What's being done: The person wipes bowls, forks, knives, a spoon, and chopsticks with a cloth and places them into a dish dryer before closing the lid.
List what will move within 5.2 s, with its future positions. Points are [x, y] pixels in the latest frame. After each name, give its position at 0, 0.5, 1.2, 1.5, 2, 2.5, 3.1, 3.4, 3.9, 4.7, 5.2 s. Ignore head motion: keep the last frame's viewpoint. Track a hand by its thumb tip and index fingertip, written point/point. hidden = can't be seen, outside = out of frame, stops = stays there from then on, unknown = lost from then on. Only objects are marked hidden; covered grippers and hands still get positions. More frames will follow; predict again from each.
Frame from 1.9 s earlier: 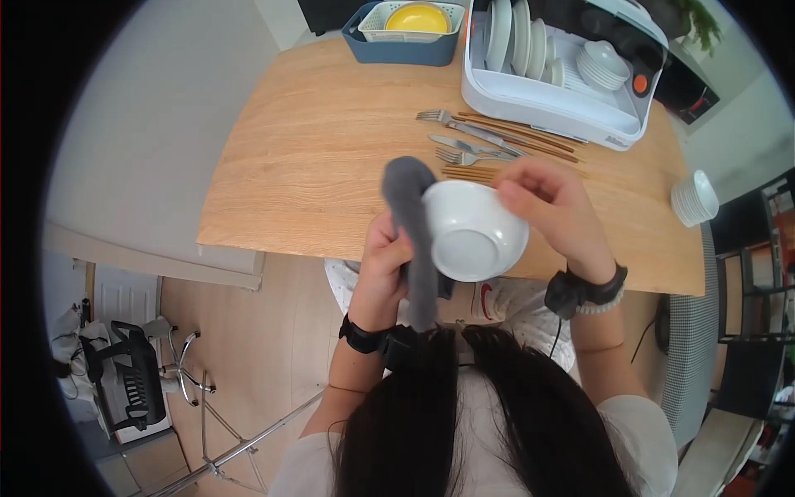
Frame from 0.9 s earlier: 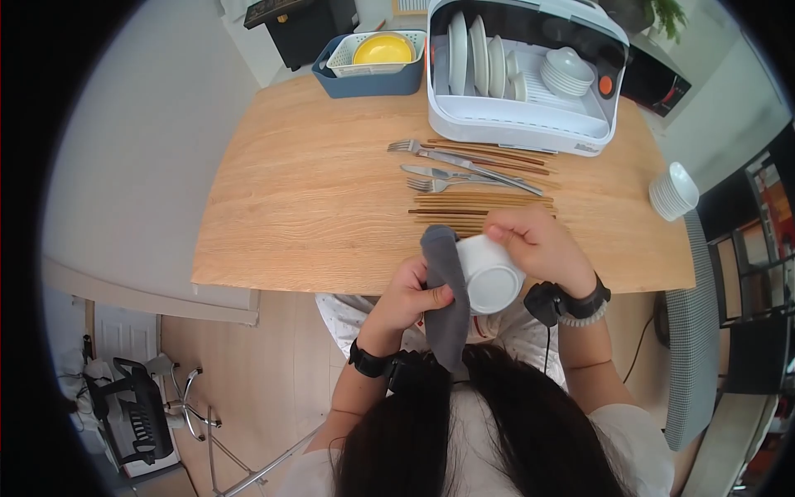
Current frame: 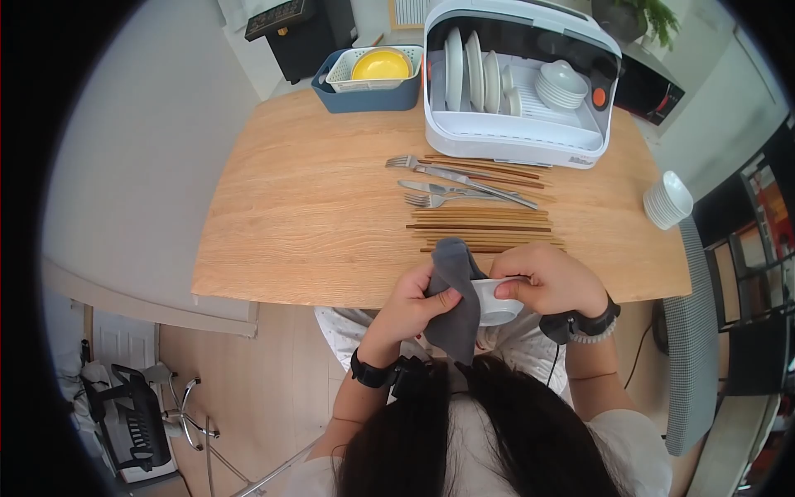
gray cloth: [456, 298] [378, 266] [382, 266] [383, 268] [383, 269] [383, 269] [383, 270] [383, 272] [384, 270] [433, 289] [446, 315]
small white bowl: [496, 301] [561, 120] [538, 109] stops
small white bowl: [674, 195] [674, 195] [674, 195] [674, 195] [674, 195] [674, 195] [674, 195] [674, 195] [674, 195] [465, 243] [476, 302]
left hand: [459, 290]/[463, 272] [349, 244]/[364, 225] [351, 246]/[371, 232] [353, 248]/[369, 233] [352, 251]/[369, 235] [353, 250]/[368, 233] [354, 252]/[366, 235] [356, 252]/[372, 232] [352, 254]/[372, 234] [437, 291]/[432, 267] [450, 315]/[451, 279]
right hand: [501, 292]/[501, 287] [577, 127]/[579, 125] [548, 108]/[548, 106] [549, 118]/[550, 119] [544, 116]/[551, 120] [544, 116]/[549, 119] [545, 119]/[552, 122] [652, 143]/[653, 143] [684, 185]/[682, 184] [493, 210]/[483, 224] [461, 260]/[470, 267]

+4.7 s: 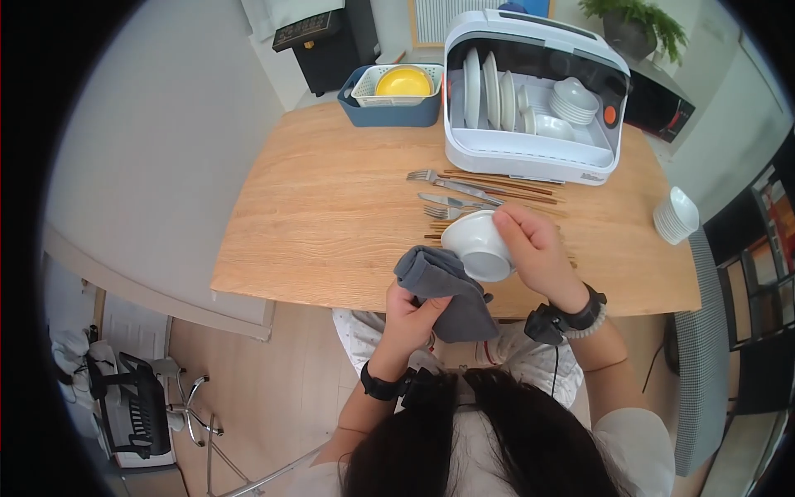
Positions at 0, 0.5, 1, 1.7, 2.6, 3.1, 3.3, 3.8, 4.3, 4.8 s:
gray cloth: [447, 288] [458, 314] [448, 294] [452, 299] [487, 329] [473, 337] [477, 355] [393, 271] stops
small white bowl: [478, 246] [483, 300] [471, 259] [491, 278] [515, 304] [497, 297] [517, 337] [568, 108] [549, 123] [549, 125]
left hand: [451, 290]/[447, 269] [462, 314]/[465, 281] [448, 295]/[450, 268] [449, 300]/[448, 273] [497, 332]/[499, 294] [475, 340]/[480, 287] [479, 361]/[492, 321] [363, 252]/[378, 239] stops
right hand: [503, 216]/[495, 230] [474, 261]/[482, 269] [499, 234]/[494, 245] [524, 269]/[510, 268] [517, 290]/[504, 271] [532, 268]/[528, 252] [518, 311]/[500, 313] [586, 111]/[575, 95] [553, 130]/[550, 127] [556, 132]/[547, 130]

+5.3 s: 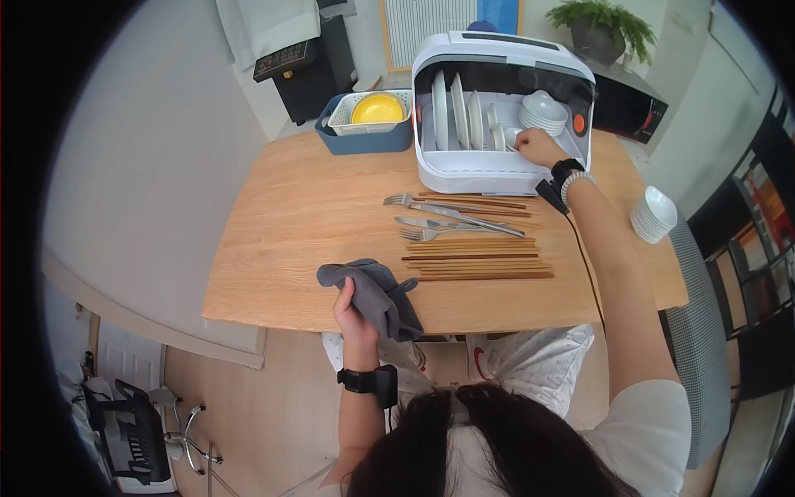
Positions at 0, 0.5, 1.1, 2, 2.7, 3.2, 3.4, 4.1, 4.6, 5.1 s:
gray cloth: [375, 297] [378, 298] [379, 296] [451, 320] [427, 316] [415, 306] [417, 301] [454, 309] [403, 281] [404, 291]
small white bowl: [660, 207] [660, 207] [657, 201] [473, 294] [449, 274] [451, 288] [451, 275] [489, 285] [545, 199] [517, 137]
left hand: [346, 278]/[357, 269] [344, 279]/[359, 266] [341, 280]/[356, 264] [459, 323]/[456, 291] [432, 321]/[428, 290] [422, 310]/[420, 278] [422, 305]/[415, 272] [466, 307]/[469, 282] [368, 266]/[380, 253] [365, 279]/[379, 263]
right hand: [523, 146]/[519, 147] [521, 155]/[528, 146] [661, 207]/[663, 207] [482, 262]/[476, 264] [495, 256]/[489, 274] [477, 282]/[478, 285] [486, 269]/[479, 269] [494, 296]/[498, 279] [567, 210]/[569, 202] [521, 147]/[523, 143]

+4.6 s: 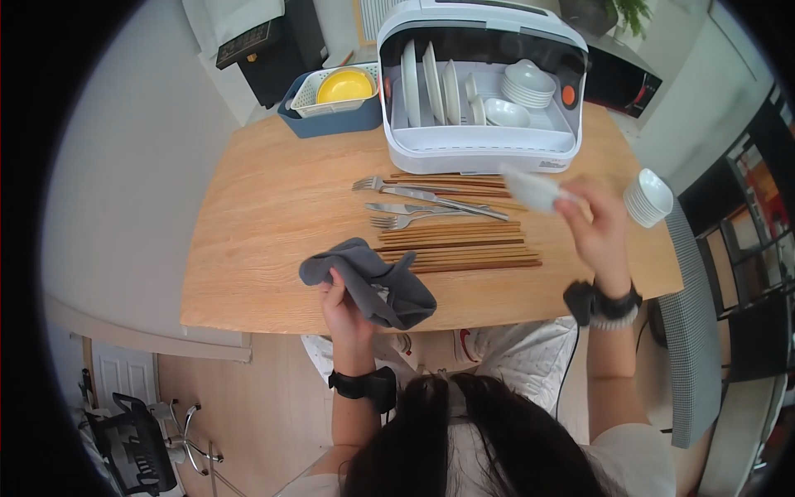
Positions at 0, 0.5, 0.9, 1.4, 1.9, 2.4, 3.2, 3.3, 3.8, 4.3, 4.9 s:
gray cloth: [373, 282] [377, 290] [376, 291] [380, 290] [381, 291] [380, 295] [391, 271] [402, 278] [382, 317] [390, 334] [378, 324]
small white bowl: [534, 190] [501, 111] stops
small white bowl: [655, 193] [655, 193] [655, 193] [655, 193] [655, 193] [648, 182] [551, 221] [462, 278] [407, 304] [414, 305] [387, 293]
left hand: [332, 269]/[345, 253] [333, 279]/[347, 261] [334, 279]/[349, 260] [336, 279]/[351, 261] [338, 280]/[352, 262] [340, 281]/[353, 259] [368, 279]/[374, 252] [384, 289]/[385, 259] [366, 297]/[379, 277] [386, 320]/[389, 285] [368, 316]/[372, 287]
right hand: [559, 199]/[563, 190] [504, 121]/[506, 117] [510, 121]/[505, 120] [512, 122]/[502, 120] [509, 120]/[501, 121] [643, 170]/[648, 166] [591, 206]/[573, 194] [516, 237]/[490, 234] [425, 275]/[412, 237] [458, 291]/[446, 279] [441, 285]/[438, 271]

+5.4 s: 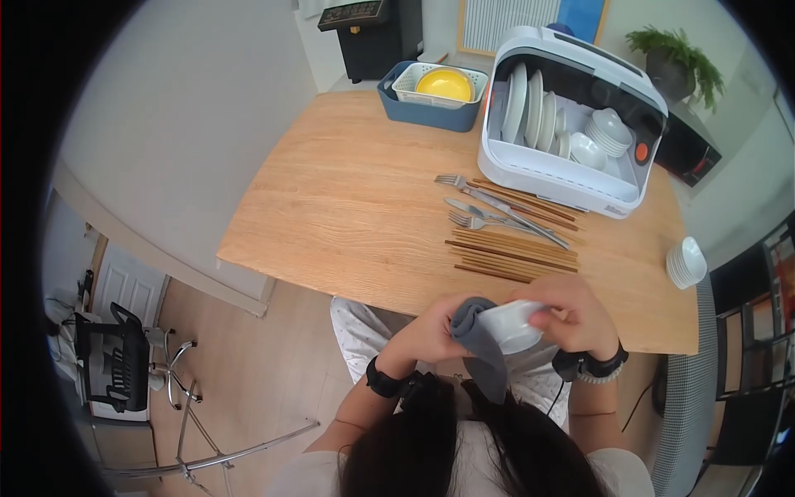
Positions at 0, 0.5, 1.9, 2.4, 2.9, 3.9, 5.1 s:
gray cloth: [479, 342] [472, 313] [505, 336] [503, 329] [444, 269] hidden [438, 276]
small white bowl: [512, 326] [508, 290] [538, 320] [536, 314] [622, 195] [587, 145] [591, 148]
left hand: [485, 348]/[495, 310] [473, 314]/[471, 280] [515, 339]/[519, 306] [510, 329]/[513, 293] [419, 246]/[429, 235] unknown
right hand: [529, 318]/[518, 298] [543, 293]/[533, 282] [537, 322]/[538, 291] [549, 316]/[548, 292] [629, 212]/[636, 198] [592, 161]/[586, 156] [687, 261]/[689, 258]

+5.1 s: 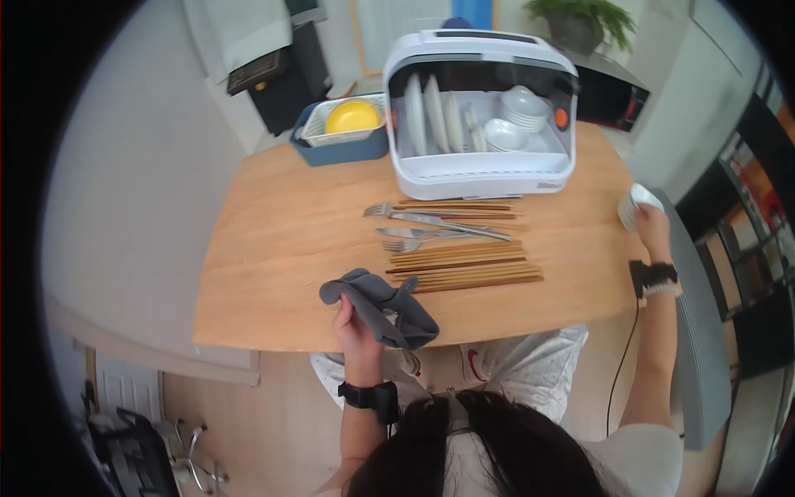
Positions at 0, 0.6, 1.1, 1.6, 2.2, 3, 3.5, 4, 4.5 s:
gray cloth: [383, 308] [395, 295] [415, 338] [405, 337] [430, 361] [427, 359] [426, 343] [378, 313] [377, 312]
small white bowl: [646, 200] [539, 222] [403, 315] [406, 288] [451, 336] [447, 339] [450, 323] [459, 171] [486, 126]
left hand: [339, 295]/[350, 278] [374, 295]/[373, 273] [426, 340]/[417, 306] [402, 329]/[394, 291] [430, 353]/[435, 320] [431, 359]/[435, 332] [432, 346]/[433, 318] [354, 300]/[355, 285] [352, 294]/[356, 284]
right hand: [638, 208]/[640, 205] [599, 203]/[588, 195] [430, 287]/[416, 287] [465, 270]/[446, 268] [457, 308]/[442, 312] [444, 326]/[439, 321] [463, 304]/[464, 302] [529, 181]/[528, 176] [520, 152]/[514, 144]

